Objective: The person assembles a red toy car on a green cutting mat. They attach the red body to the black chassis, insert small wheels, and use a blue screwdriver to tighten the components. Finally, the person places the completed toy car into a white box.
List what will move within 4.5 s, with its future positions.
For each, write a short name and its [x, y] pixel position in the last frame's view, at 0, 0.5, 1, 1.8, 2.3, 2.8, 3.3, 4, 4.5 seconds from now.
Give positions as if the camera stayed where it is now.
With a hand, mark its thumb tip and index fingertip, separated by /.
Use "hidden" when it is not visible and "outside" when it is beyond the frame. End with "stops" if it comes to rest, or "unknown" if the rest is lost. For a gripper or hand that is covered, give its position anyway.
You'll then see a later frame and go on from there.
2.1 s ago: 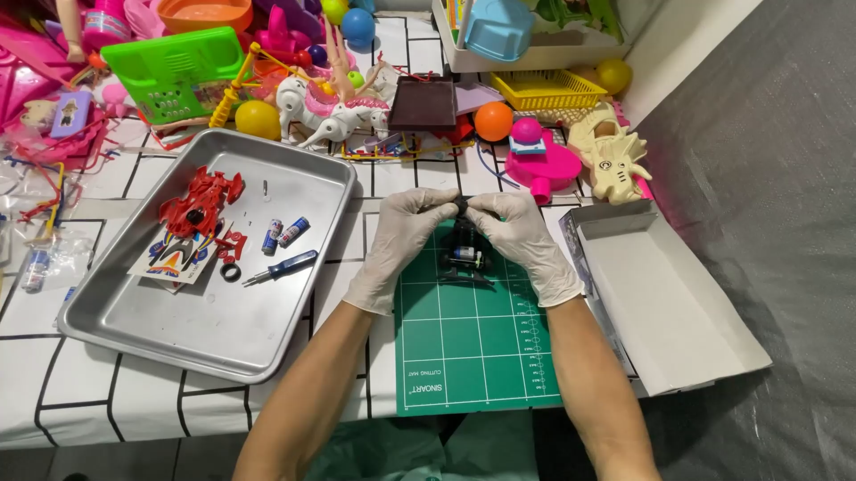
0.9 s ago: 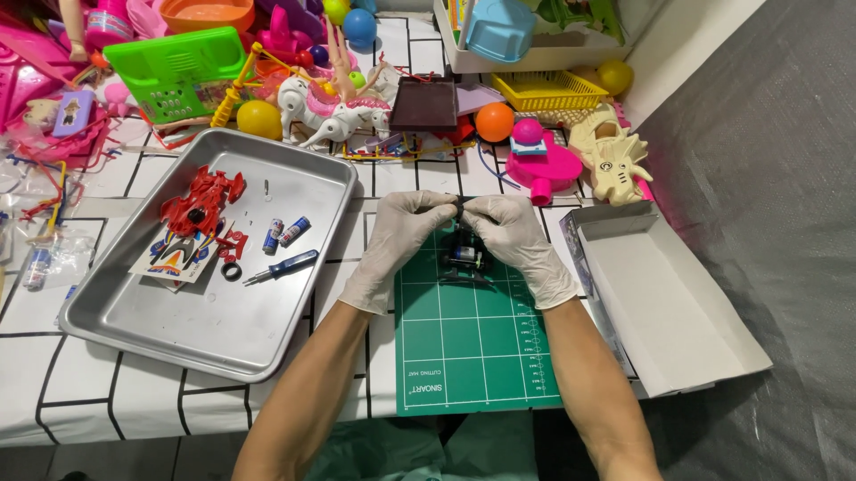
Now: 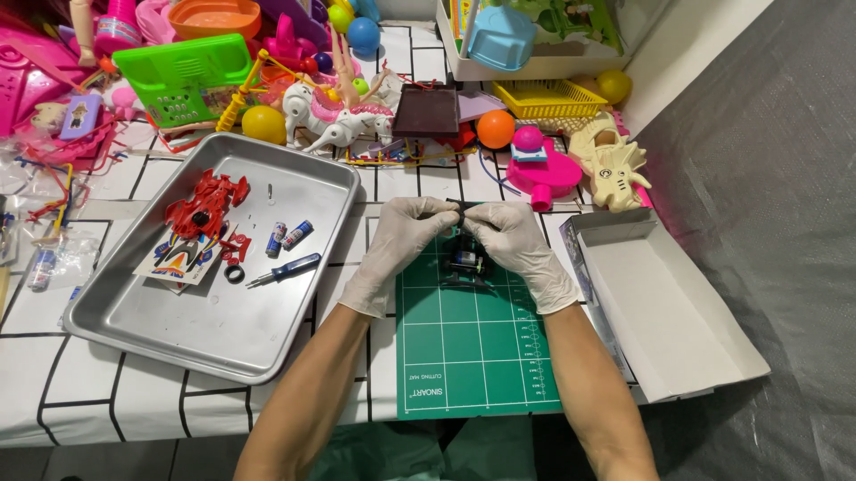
small black wheel with axle: [461, 212] [460, 214] [461, 213] [458, 214] [457, 214] [461, 208] [462, 205] [496, 195] [518, 188]
left hand: [458, 218]/[458, 205] [459, 220]/[456, 201] [461, 222]/[457, 201] [459, 221]/[457, 202] [459, 221]/[458, 203] [461, 214]/[464, 199] [460, 208]/[458, 192] [470, 216]/[453, 175] [465, 235]/[447, 215]
right hand: [469, 218]/[461, 222] [469, 217]/[461, 223] [467, 219]/[461, 224] [467, 218]/[458, 222] [466, 220]/[457, 223] [462, 214]/[454, 220] [465, 213]/[456, 214] [450, 210]/[453, 199] [502, 191]/[507, 171]

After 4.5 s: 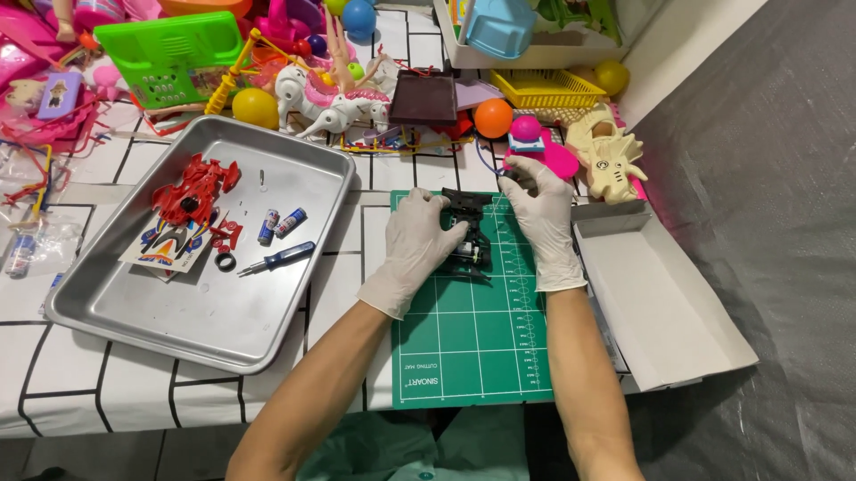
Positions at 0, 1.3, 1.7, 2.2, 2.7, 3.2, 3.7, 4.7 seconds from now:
black toy car chassis: [467, 237] [460, 226] [460, 225] [461, 226] [463, 229] [462, 228] [464, 227] [466, 219]
small black wheel with axle: [519, 178] hidden hidden hidden hidden hidden hidden [489, 189]
left hand: [465, 225]/[447, 204] [466, 209]/[457, 199] [466, 207]/[458, 199] [472, 207]/[465, 197] [473, 208]/[464, 196] [471, 209]/[463, 193] [473, 209]/[463, 193] [473, 205]/[463, 185]
right hand: [502, 180]/[509, 161] [507, 185]/[515, 173] [505, 187]/[510, 176] [488, 194]/[492, 182] [483, 194]/[490, 175] [475, 195]/[486, 178] [479, 198]/[489, 178] [488, 183]/[493, 172]

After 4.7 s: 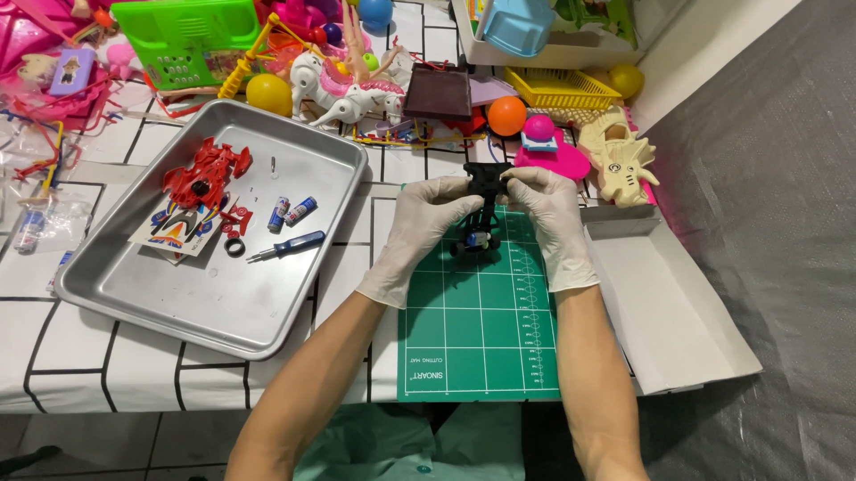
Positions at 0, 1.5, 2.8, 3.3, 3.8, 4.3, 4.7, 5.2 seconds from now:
black toy car chassis: [480, 214] [474, 209] [471, 216] [467, 221] stops
small black wheel with axle: [503, 186] [502, 187] [495, 189] [492, 191] stops
left hand: [487, 200]/[477, 180] [476, 194]/[468, 175] [336, 166]/[325, 144] [433, 187]/[436, 175] stops
right hand: [502, 179]/[507, 169] [507, 185]/[502, 176] [500, 186]/[498, 177] [492, 186]/[492, 178] [487, 188]/[488, 181] stops

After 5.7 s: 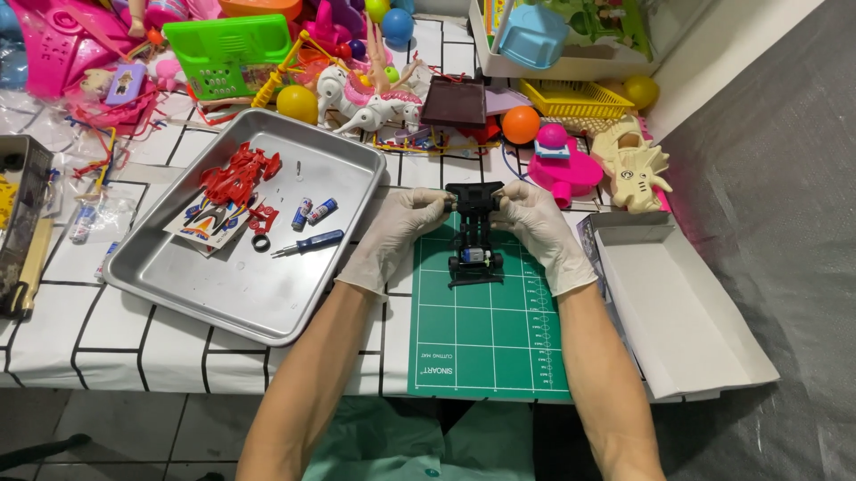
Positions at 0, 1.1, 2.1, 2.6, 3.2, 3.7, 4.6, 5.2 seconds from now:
black toy car chassis: [475, 234] [469, 236] [473, 252] [472, 253] [469, 245] [464, 239] [458, 239] [471, 232]
black rubber tire ring: [261, 242] [261, 242] [261, 242] [261, 242] [261, 242] [261, 242] [365, 216] [439, 197]
small black wheel with axle: [496, 203] [495, 210] [495, 221] [496, 223] [494, 218] [491, 214] [481, 213] [495, 207]
small black wheel hub: [451, 204] [448, 207] [449, 222] [449, 224] [454, 213] [450, 207] [441, 207] [453, 200]
left hand: [452, 198]/[453, 197] [450, 196]/[452, 197] [456, 222]/[449, 218] [455, 222]/[448, 220] [457, 214]/[453, 203] [462, 210]/[449, 194] [267, 248]/[279, 241] [438, 195]/[438, 179]
right hand: [497, 195]/[498, 196] [491, 205]/[490, 198] [490, 220]/[492, 213] [491, 222]/[493, 214] [494, 214]/[493, 206] [490, 210]/[488, 202] [485, 213]/[482, 200] [499, 205]/[496, 193]

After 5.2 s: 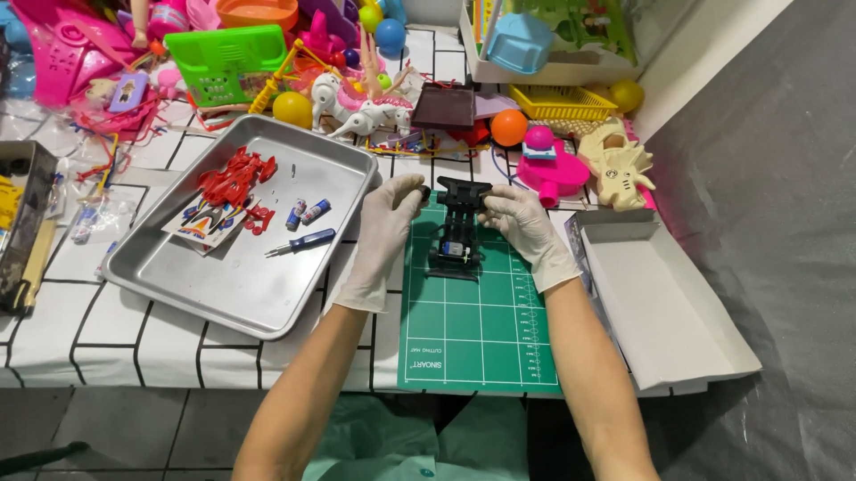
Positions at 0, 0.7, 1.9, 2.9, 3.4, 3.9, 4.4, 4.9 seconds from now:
black toy car chassis: [459, 228] [454, 229] [462, 246] [463, 245] [461, 241] [458, 246] [457, 249] [461, 232]
black rubber tire ring: [424, 192] [431, 194] [443, 215] [442, 216] [442, 212] [436, 216] [437, 219] [445, 203]
small black wheel with axle: [481, 204] [480, 205] [491, 222] [491, 222] [488, 217] [483, 221] [484, 225] [487, 210]
small black wheel hub: [441, 198] [437, 197] [445, 216] [445, 217] [443, 213] [438, 217] [439, 220] hidden
left hand: [423, 191]/[424, 176] [431, 190]/[433, 185] [447, 207]/[451, 206] [441, 204]/[444, 198] [442, 197]/[450, 209] [435, 201]/[444, 201] [435, 204]/[442, 217] [446, 199]/[446, 196]
right hand: [486, 202]/[483, 191] [481, 204]/[479, 194] [484, 221]/[490, 216] [485, 220]/[491, 217] [491, 212]/[485, 212] [488, 219]/[487, 219] [484, 222]/[487, 221] [493, 202]/[490, 202]

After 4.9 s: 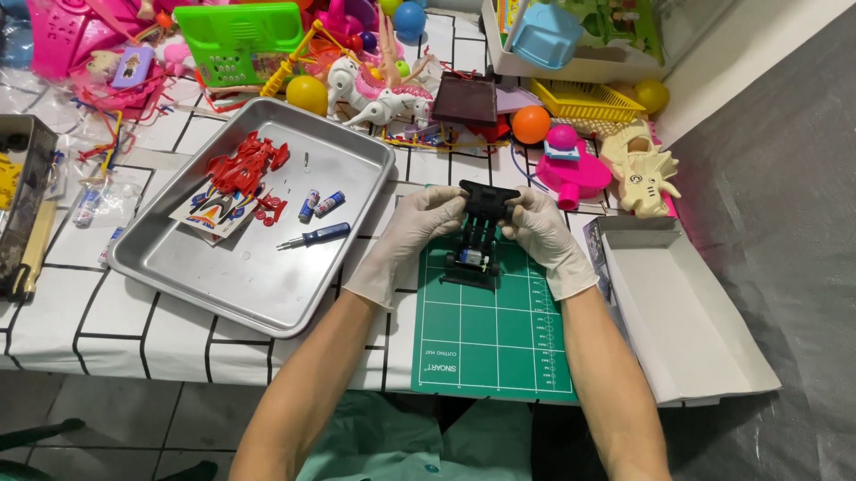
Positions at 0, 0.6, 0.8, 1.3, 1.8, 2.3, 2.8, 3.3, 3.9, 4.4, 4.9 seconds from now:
red toy car body: [246, 164] [246, 164] [246, 164] [246, 164] [246, 164] [246, 164] [246, 164] [267, 153] [453, 136] [495, 174] [499, 175]
left hand: [466, 200]/[465, 196] [463, 219]/[459, 198] [464, 222]/[458, 200] [461, 198]/[456, 191] [475, 210]/[465, 193] [478, 236]/[467, 203] [471, 222]/[449, 188] [269, 169]/[251, 157] [431, 157]/[436, 148] [495, 184]/[491, 184] [472, 176]/[473, 174]
right hand: [514, 206]/[510, 204] [506, 215]/[506, 219] [506, 217]/[506, 219] [497, 212]/[499, 211] [491, 209]/[490, 200] [488, 215]/[488, 202] [481, 213]/[486, 181] [477, 217]/[487, 187] [508, 191]/[515, 168] [485, 229]/[495, 180] [493, 223]/[507, 167]

